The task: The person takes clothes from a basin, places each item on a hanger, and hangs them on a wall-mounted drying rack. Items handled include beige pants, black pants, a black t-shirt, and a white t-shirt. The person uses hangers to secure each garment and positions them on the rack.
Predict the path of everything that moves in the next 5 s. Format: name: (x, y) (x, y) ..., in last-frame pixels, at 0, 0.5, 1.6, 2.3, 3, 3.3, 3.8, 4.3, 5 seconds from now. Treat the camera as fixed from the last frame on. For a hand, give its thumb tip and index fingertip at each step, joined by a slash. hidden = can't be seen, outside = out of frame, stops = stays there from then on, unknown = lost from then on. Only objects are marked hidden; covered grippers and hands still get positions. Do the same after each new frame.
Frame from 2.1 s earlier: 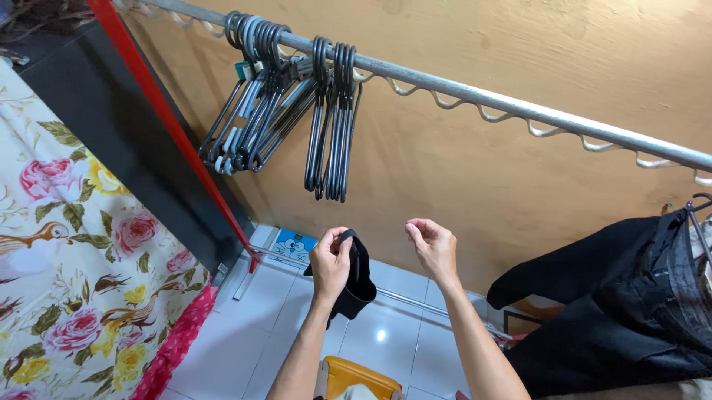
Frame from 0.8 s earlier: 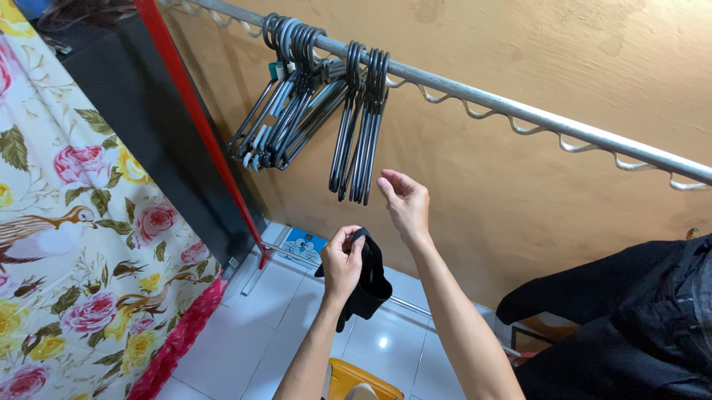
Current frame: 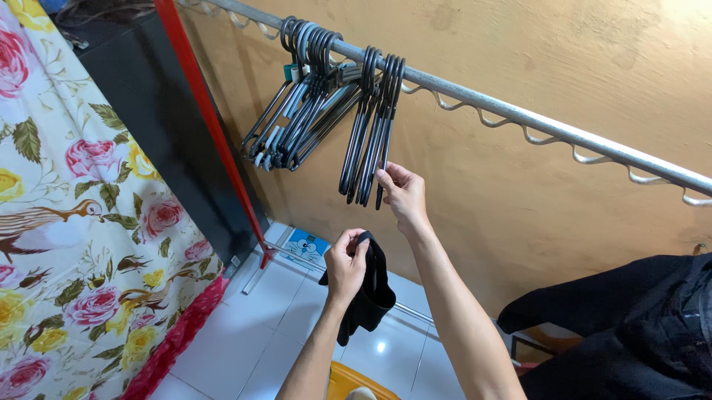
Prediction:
black t-shirt: (368, 291) (376, 288) (406, 292) (413, 277) (422, 276) (436, 283) (460, 290) (466, 296) (445, 293)
black plastic hanger: (388, 136) (400, 134) (442, 186) (474, 262) (480, 293) (481, 289) (483, 284) (495, 285) (504, 282)
left hand: (364, 237)/(367, 236) (373, 237)/(374, 237) (408, 235)/(409, 235) (415, 214)/(414, 215) (429, 217)/(429, 215) (447, 231)/(451, 228) (477, 250)/(481, 247) (491, 260)/(494, 251) (493, 256)/(494, 256)
right hand: (376, 171)/(379, 164) (387, 174)/(389, 165) (448, 251)/(446, 236) (528, 331)/(511, 319) (541, 364)/(524, 351) (533, 354)/(517, 341) (518, 340)/(505, 328) (534, 341)/(521, 328) (498, 326)/(500, 314)

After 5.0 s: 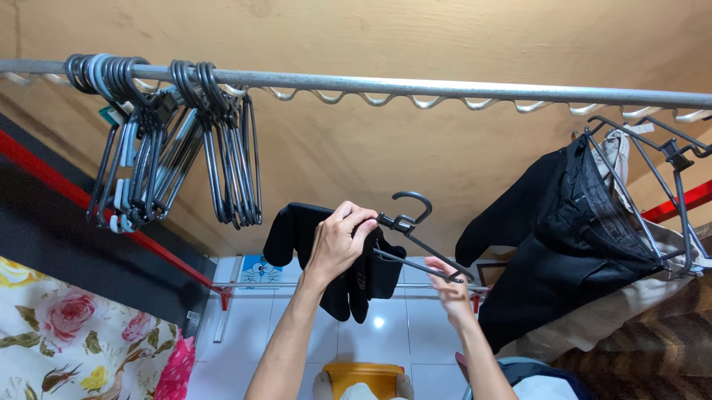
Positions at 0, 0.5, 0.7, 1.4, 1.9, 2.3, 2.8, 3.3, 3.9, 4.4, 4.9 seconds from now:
black t-shirt: (347, 273) (354, 271) (358, 265) (375, 268) (377, 276) (376, 286) (373, 272) (386, 279) (378, 278) (377, 267) (378, 270)
black plastic hanger: (400, 236) (392, 231) (378, 222) (380, 223) (383, 227) (388, 236) (396, 233) (394, 240) (380, 232) stops
left hand: (374, 219)/(378, 218) (362, 218)/(367, 217) (350, 217)/(353, 215) (354, 220)/(356, 219) (359, 223)/(359, 221) (363, 231)/(368, 226) (341, 226)/(345, 224) (385, 239)/(385, 231) (368, 229)/(368, 227) stops
right hand: (426, 270)/(426, 259) (405, 260)/(402, 253) (431, 257)/(429, 250) (457, 246)/(451, 241) (421, 251)/(412, 238) (402, 244)/(395, 240) (418, 238)/(412, 235) (410, 244)/(401, 240) (442, 239)/(438, 228) (452, 228)/(447, 225) (449, 227)/(447, 228)

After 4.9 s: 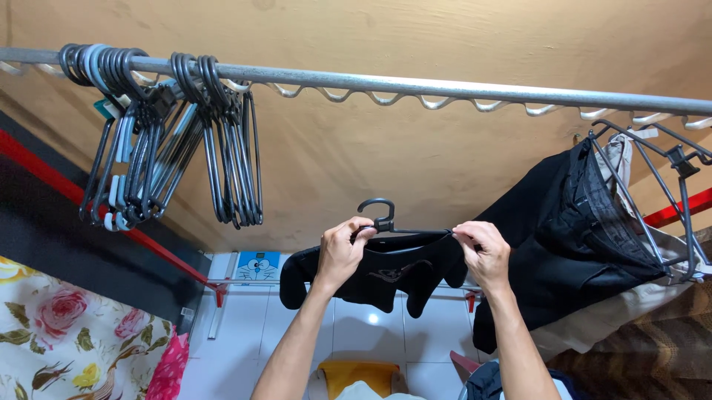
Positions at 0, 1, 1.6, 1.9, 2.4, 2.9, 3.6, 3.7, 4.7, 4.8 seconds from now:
black t-shirt: (385, 272) (389, 274) (396, 274) (400, 273) (412, 268) (419, 253) (457, 249) (466, 243) (529, 221) (530, 220)
black plastic hanger: (385, 230) (396, 232) (404, 229) (436, 216) (461, 220) (463, 224) (525, 234) (536, 231) (611, 182) (613, 179)
left hand: (372, 227)/(373, 227) (385, 229)/(383, 228) (380, 230)/(379, 218) (339, 238)/(337, 220) (334, 230)/(334, 219) (434, 288)/(434, 270) (525, 324)/(514, 300) (530, 319)/(525, 298) (568, 271)/(572, 257) (572, 270)/(576, 255)
right hand: (456, 230)/(454, 231) (427, 241)/(423, 242) (427, 229)/(424, 225) (459, 223)/(453, 220) (484, 230)/(475, 226) (475, 243)/(471, 243) (526, 256)/(520, 254) (537, 255)/(534, 251) (610, 203)/(603, 202) (613, 197)/(607, 196)

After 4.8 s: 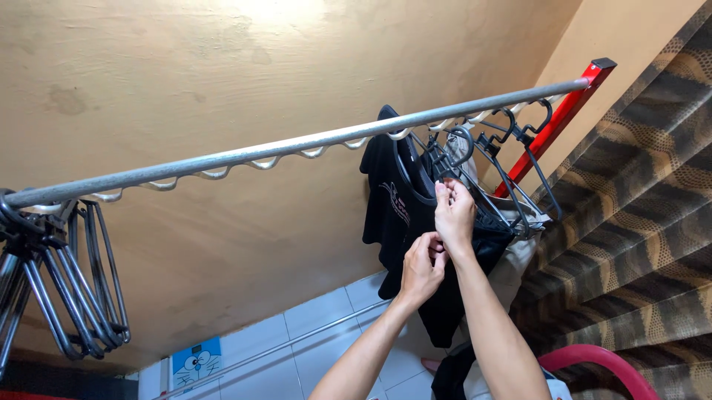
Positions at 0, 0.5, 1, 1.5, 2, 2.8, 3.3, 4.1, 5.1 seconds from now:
black plastic hanger: (436, 167) (423, 149) (421, 152) (423, 153) (411, 156) stops
left hand: (445, 253)/(442, 239) (446, 239)/(440, 227) (446, 242)/(439, 229) (438, 251)/(433, 235) (420, 261)/(409, 244) (431, 304)/(414, 268) (462, 332)/(452, 296) (482, 382)/(479, 348) outside/(484, 385)
right hand: (442, 182)/(439, 181) (427, 166)/(427, 163) (427, 167)/(425, 162) (430, 189)/(431, 166) (423, 208)/(432, 182) (435, 273)/(457, 245) (470, 310)/(492, 287) (539, 371)/(555, 355) (503, 384)/(515, 377)

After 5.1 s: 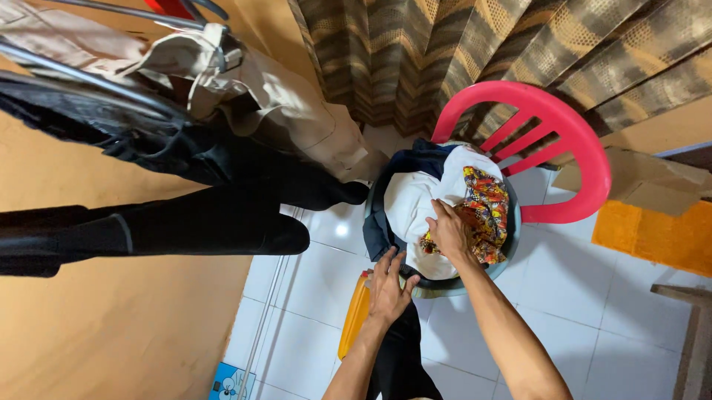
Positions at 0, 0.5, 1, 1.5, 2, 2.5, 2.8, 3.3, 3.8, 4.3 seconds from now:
white garment: (418, 206) (417, 194) (418, 201) (420, 218) (428, 223) (422, 196) (404, 215) (346, 329) outside outside
colorful patterned garment: (483, 217) (483, 217) (483, 217) (460, 240) (472, 245) (511, 267) stops
left hand: (418, 277)/(405, 253) (409, 278)/(398, 258) (406, 291)/(396, 271) (398, 307)/(386, 284) (399, 306)/(388, 282) (401, 293)/(389, 270) (399, 289)/(385, 265) (389, 311)/(364, 282) (348, 365)/(350, 349) outside/(291, 386)
right hand: (426, 218)/(431, 199) (434, 206)/(429, 193) (432, 209)/(430, 201) (449, 188)/(448, 180) (477, 176)/(474, 163) (481, 155)/(478, 142) (467, 171)/(465, 158) (431, 238)/(430, 220) (358, 318)/(353, 298) (276, 356)/(274, 337)

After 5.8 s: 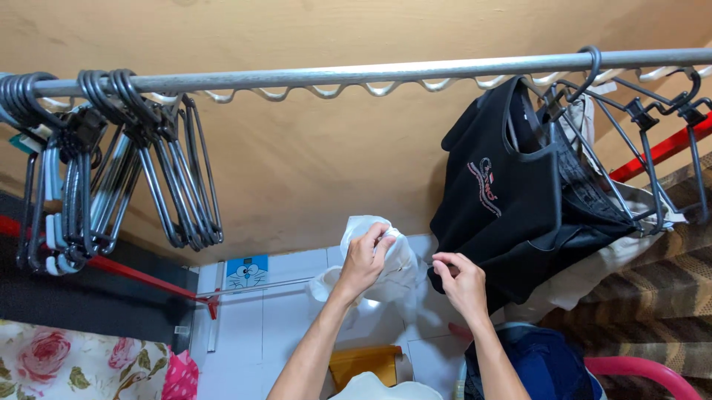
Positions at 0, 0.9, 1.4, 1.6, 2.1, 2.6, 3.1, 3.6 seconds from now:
white garment: (384, 267) (371, 288) (382, 272) (378, 271) (367, 260) (339, 283) (357, 281) (375, 262)
left hand: (392, 237)/(391, 238) (368, 241)/(368, 239) (350, 271)/(356, 251) (348, 261)/(354, 254) (325, 230)/(331, 230) (343, 218)/(347, 220) (331, 246)/(338, 241) (327, 254)/(332, 251)
right hand: (437, 263)/(432, 257) (373, 243)/(370, 242) (391, 226)/(388, 227) (394, 227)/(393, 226) (427, 220)/(422, 213) (359, 232)/(351, 218) (361, 210)/(352, 210) (396, 185)/(385, 186)

